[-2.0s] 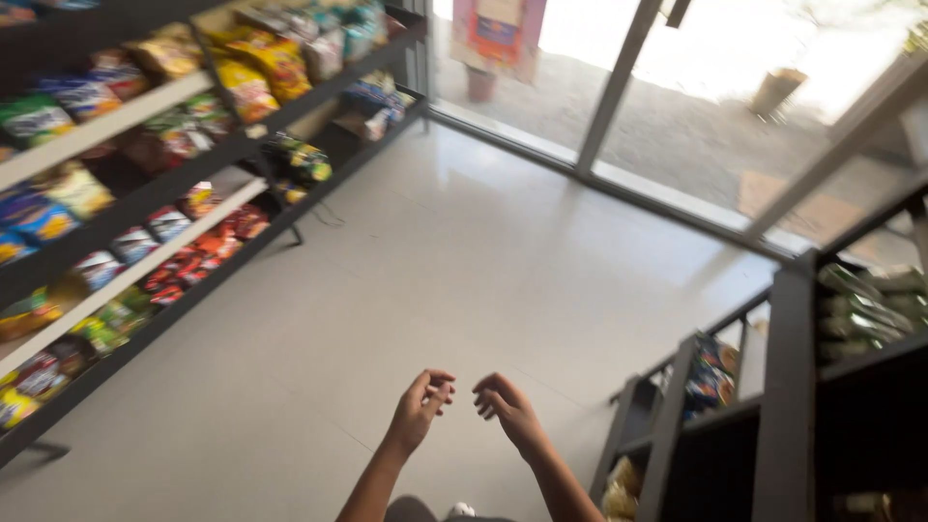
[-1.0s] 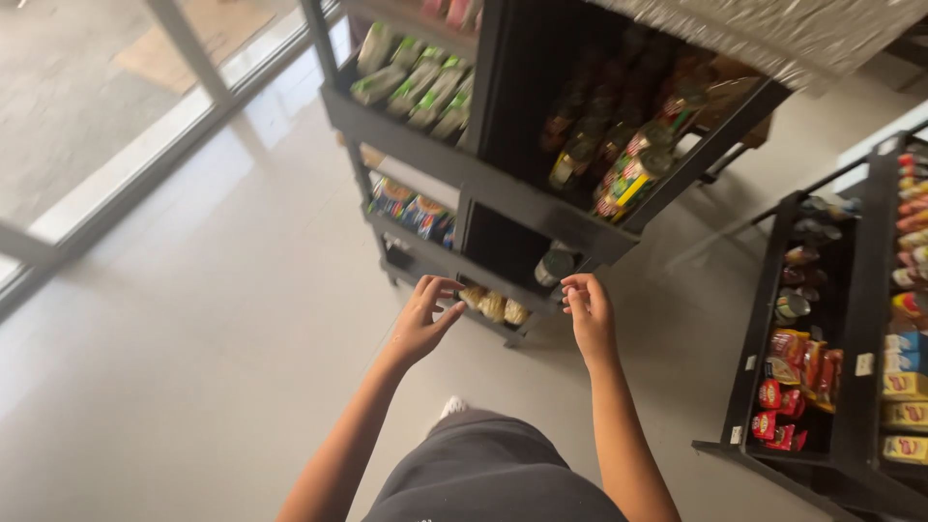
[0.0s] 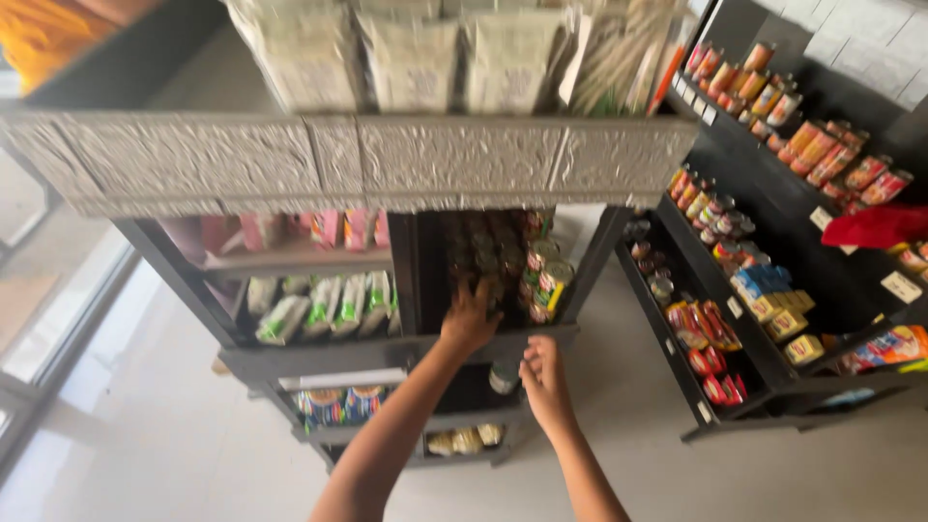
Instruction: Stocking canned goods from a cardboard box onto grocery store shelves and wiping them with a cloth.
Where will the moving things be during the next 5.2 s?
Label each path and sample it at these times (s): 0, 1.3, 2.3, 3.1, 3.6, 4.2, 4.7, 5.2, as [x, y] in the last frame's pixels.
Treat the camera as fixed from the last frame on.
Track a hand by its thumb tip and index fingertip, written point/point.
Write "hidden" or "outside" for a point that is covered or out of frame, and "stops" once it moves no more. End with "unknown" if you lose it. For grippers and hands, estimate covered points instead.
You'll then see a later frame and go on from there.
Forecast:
short yellow-labelled can: [489, 291] [596, 372] [577, 372] [564, 362] [587, 344] [526, 345] [515, 333] [523, 314]
stacked pair of green sardine cans: [548, 291] [559, 288] [530, 299] [517, 300] [505, 305] [494, 360] [487, 352] [498, 326]
stacked pair of green sardine cans: [535, 268] [535, 268] [535, 268] [535, 268] [535, 268] [535, 268] [554, 278] [566, 256]
left hand: [498, 319]/[484, 279] [555, 325]/[538, 300] [541, 330]/[521, 298] [532, 323]/[518, 303] [526, 318]/[522, 304] [520, 369]/[516, 344] [500, 363]/[511, 333] [511, 341]/[522, 312]
right hand: [523, 367]/[530, 343] [569, 369]/[595, 358] [551, 375]/[576, 353] [549, 373]/[570, 335] [576, 350]/[591, 319] [533, 330]/[548, 306] [533, 300]/[581, 275] [547, 267]/[572, 246]

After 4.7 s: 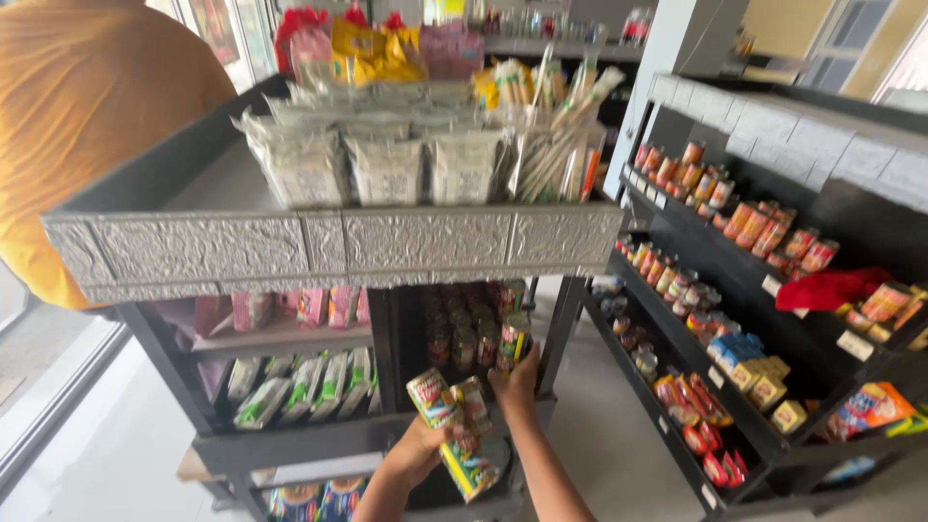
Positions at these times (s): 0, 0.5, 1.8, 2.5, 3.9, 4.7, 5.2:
short yellow-labelled can: [473, 405] [478, 384] [692, 451] [699, 356] [514, 251] [492, 238] [494, 240]
stacked pair of green sardine cans: [451, 432] [459, 406] [667, 461] [686, 366] [517, 257] [500, 241] [501, 243]
stacked pair of green sardine cans: [510, 351] [519, 330] [859, 430] [768, 344] [565, 207] [495, 231] [496, 238]
left hand: [458, 435]/[469, 404] [467, 410]/[478, 382] [682, 468]/[684, 455] [700, 367]/[695, 361] [525, 254]/[516, 255] [507, 236]/[496, 242] [508, 237]/[499, 243]
right hand: [493, 375]/[535, 345] [504, 341]/[524, 320] [786, 483]/[794, 466] [730, 391]/[731, 387] [556, 245]/[559, 243] [485, 263]/[490, 257] [490, 268]/[494, 268]

